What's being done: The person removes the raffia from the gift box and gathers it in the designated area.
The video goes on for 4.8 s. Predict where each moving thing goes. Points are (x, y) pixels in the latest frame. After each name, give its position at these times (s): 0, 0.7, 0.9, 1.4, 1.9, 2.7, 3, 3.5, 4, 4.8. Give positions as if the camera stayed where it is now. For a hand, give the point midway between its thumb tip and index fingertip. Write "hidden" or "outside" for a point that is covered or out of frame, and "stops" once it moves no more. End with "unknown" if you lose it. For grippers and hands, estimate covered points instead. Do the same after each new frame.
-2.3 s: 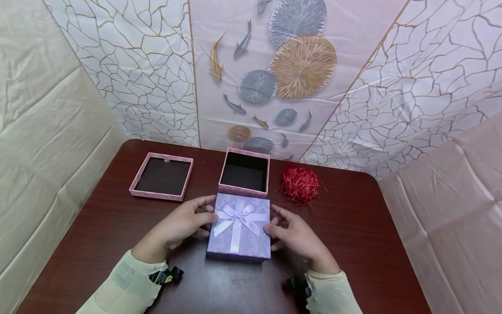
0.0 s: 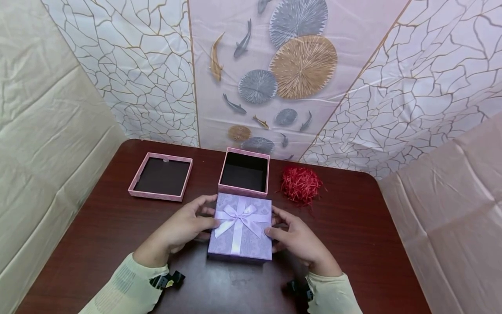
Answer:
purple gift box lid with bow: (242, 227) (241, 226) (240, 226) (241, 226) (242, 226) (243, 224) (243, 224) (245, 216) (244, 209) (247, 203)
left hand: (226, 208) (225, 208) (224, 208) (225, 209) (225, 208) (224, 205) (223, 204) (221, 199) (221, 200) (222, 195)
right hand: (270, 217) (270, 218) (270, 218) (269, 217) (271, 217) (274, 215) (275, 214) (277, 208) (278, 207) (282, 209)

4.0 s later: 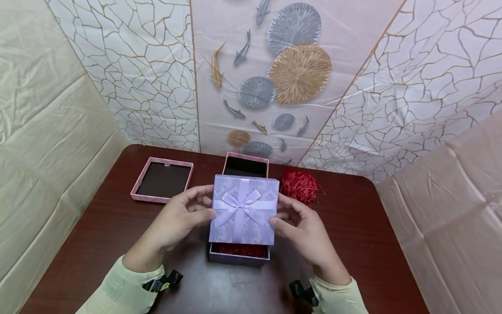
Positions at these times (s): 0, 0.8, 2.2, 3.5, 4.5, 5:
purple gift box lid with bow: (244, 210) (246, 204) (244, 210) (240, 206) (222, 201) (212, 202)
left hand: (221, 201) (222, 196) (216, 199) (217, 192) (201, 186) (192, 185)
right hand: (276, 208) (281, 210) (287, 208) (280, 200) (260, 197) (250, 198)

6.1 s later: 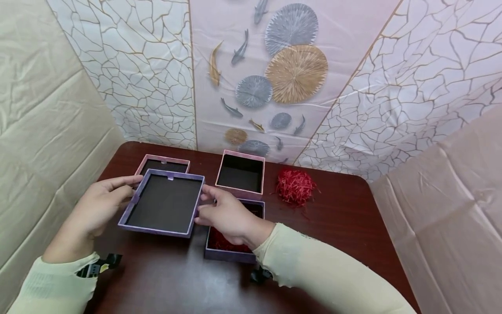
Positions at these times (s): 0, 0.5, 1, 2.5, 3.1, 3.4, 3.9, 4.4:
purple gift box lid with bow: (164, 203) (146, 212) (142, 220) (142, 232) (138, 229) stops
left hand: (146, 184) (135, 188) (130, 195) (125, 207) (124, 192) (140, 178) (181, 179) (222, 204)
right hand: (206, 199) (185, 205) (176, 215) (172, 225) (181, 195) (197, 190) (214, 193) (223, 208)

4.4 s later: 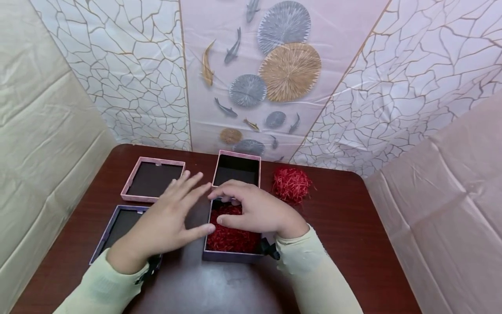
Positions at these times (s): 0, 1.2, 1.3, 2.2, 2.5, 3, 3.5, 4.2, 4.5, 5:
clump of red raffia: (234, 235) (234, 235) (234, 235) (223, 234) (224, 235) (224, 237) (223, 237) (224, 236) (224, 234) (226, 227)
right hand: (220, 209) (224, 217) (222, 218) (219, 231) (218, 232) (223, 245) (227, 248) (227, 243) (225, 240) (224, 228)

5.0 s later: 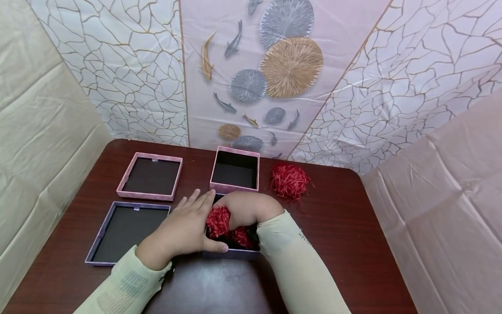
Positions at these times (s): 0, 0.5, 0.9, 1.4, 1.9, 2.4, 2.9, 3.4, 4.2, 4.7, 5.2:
clump of red raffia: (227, 225) (230, 215) (237, 205) (254, 198) (280, 202) (292, 211) (296, 221) (290, 231) (285, 235) stops
right hand: (223, 226) (228, 213) (238, 200) (256, 193) (281, 195) (294, 202) (298, 213) (289, 224) (287, 232) (286, 233) (284, 229)

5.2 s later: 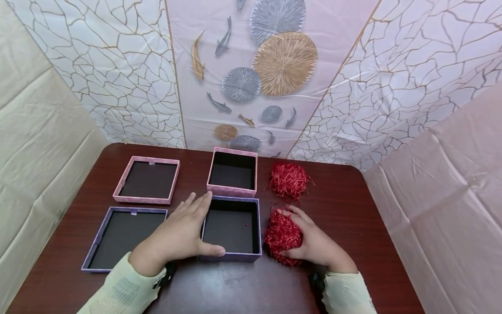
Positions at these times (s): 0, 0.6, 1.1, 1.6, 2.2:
clump of red raffia: (284, 235) (281, 233) (280, 233) (286, 232) (295, 232)
right hand: (283, 229) (284, 226) (282, 230) (293, 228) (301, 229)

